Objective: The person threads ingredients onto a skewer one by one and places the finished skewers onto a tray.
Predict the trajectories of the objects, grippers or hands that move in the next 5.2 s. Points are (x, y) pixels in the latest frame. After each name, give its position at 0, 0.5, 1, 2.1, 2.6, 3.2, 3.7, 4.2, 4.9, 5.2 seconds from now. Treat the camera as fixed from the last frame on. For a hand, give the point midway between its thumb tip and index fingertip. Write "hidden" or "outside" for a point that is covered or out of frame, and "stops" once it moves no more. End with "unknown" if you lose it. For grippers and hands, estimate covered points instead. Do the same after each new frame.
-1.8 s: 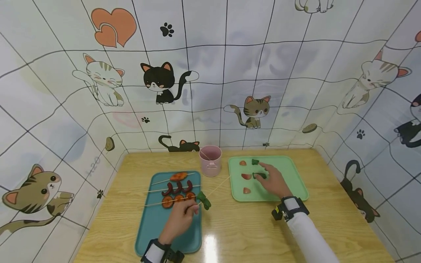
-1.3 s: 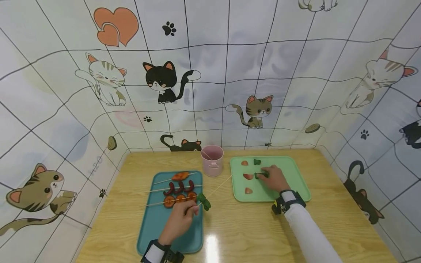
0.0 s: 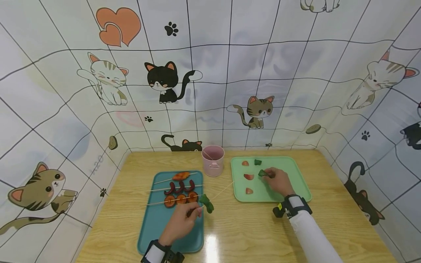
green pepper piece: (262, 173) (259, 169) (254, 167) (242, 176) (238, 181) (223, 192) (220, 193) (220, 193) (217, 191) (216, 191)
right hand: (267, 174) (264, 169) (258, 169) (247, 177) (243, 184) (229, 196) (226, 196) (229, 191) (254, 168) (260, 160)

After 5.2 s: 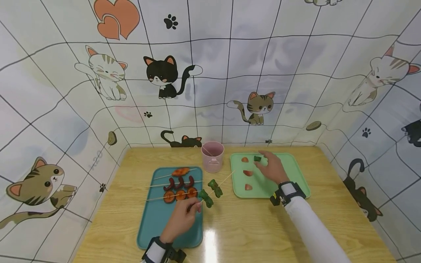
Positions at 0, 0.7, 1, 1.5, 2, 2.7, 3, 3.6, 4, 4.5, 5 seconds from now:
wooden skewer with green pepper: (206, 197) (206, 198) (206, 199) (206, 199) (205, 199) (208, 200) (210, 201) (212, 203) (213, 203) (213, 204) (211, 206)
green pepper piece: (215, 188) (215, 188) (215, 189) (214, 188) (215, 188) (218, 190) (220, 192) (222, 193) (223, 193) (223, 195) (221, 197)
small green pepper piece: (257, 159) (258, 158) (257, 159) (257, 160) (252, 160) (246, 167) (244, 173) (242, 175) (241, 177) (240, 180) (237, 184)
left hand: (203, 208) (203, 208) (203, 208) (201, 208) (202, 209) (205, 210) (207, 212) (209, 213) stops
right hand: (260, 157) (259, 158) (259, 160) (258, 162) (254, 161) (251, 166) (249, 173) (248, 175) (247, 177) (244, 180) (242, 185)

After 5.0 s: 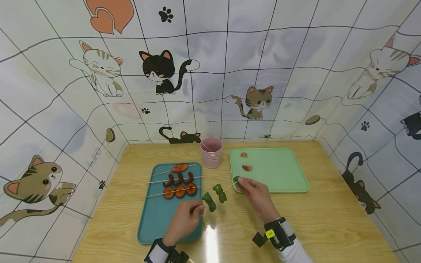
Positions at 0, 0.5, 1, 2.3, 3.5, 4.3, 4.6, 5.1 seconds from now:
wooden skewer with green pepper: (210, 202) (213, 200) (206, 199) (169, 206) (167, 209) (177, 209) stops
green pepper piece: (220, 193) (221, 192) (214, 191) (179, 205) stops
small green pepper piece: (236, 180) (232, 181) (227, 182) (193, 203) stops
left hand: (206, 211) (207, 210) (200, 204) (162, 208) (164, 210) (172, 190) (183, 180) (197, 161)
right hand: (241, 180) (236, 183) (231, 184) (202, 208) (202, 214) (216, 193) (225, 171) (222, 148)

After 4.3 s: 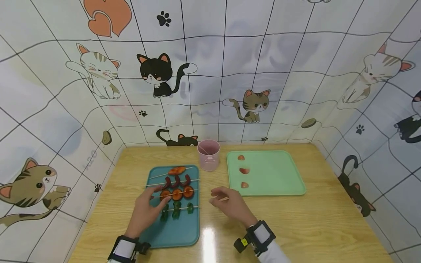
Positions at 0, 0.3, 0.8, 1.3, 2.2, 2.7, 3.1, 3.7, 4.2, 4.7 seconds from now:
bare wooden skewer: (205, 150) (205, 150) (205, 150) (205, 150) (202, 151) (205, 149) (212, 143) (223, 145) (223, 170) (219, 187)
left hand: (169, 193) (180, 182) (194, 164) (203, 153) (208, 152) (208, 152) (209, 153) (201, 152) (213, 172) (218, 193)
right hand: (213, 196) (222, 173) (220, 150) (209, 144) (204, 149) (206, 145) (215, 138) (233, 137) (232, 163) (226, 181)

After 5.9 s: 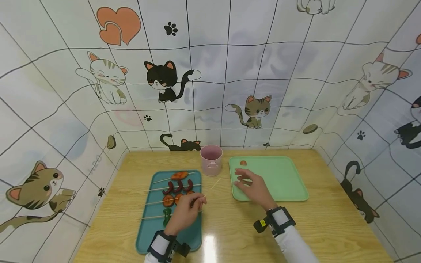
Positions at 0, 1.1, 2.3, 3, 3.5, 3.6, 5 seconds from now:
bare wooden skewer: (212, 188) (212, 189) (219, 192) (223, 196) stops
red and pink meat slice: hidden (246, 176) (239, 175) (232, 184) (230, 185) (230, 186) (226, 191)
left hand: (208, 200) (208, 203) (215, 205) (219, 207) stops
right hand: (237, 176) (248, 178) (243, 176) (235, 185) (235, 186) (234, 187) (228, 194)

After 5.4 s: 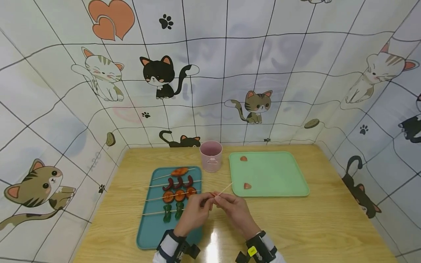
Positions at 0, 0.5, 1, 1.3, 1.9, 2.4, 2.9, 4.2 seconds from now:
pink meat slice: (247, 186) (247, 186) (247, 186) (247, 186) (247, 186) (247, 186) (247, 186) (236, 181)
left hand: (218, 201) (218, 200) (215, 198) (211, 198) (209, 199) (210, 200) (212, 201) (215, 200)
right hand: (217, 197) (218, 197) (229, 186) (241, 180) (247, 183) (248, 186) (248, 187) (238, 179)

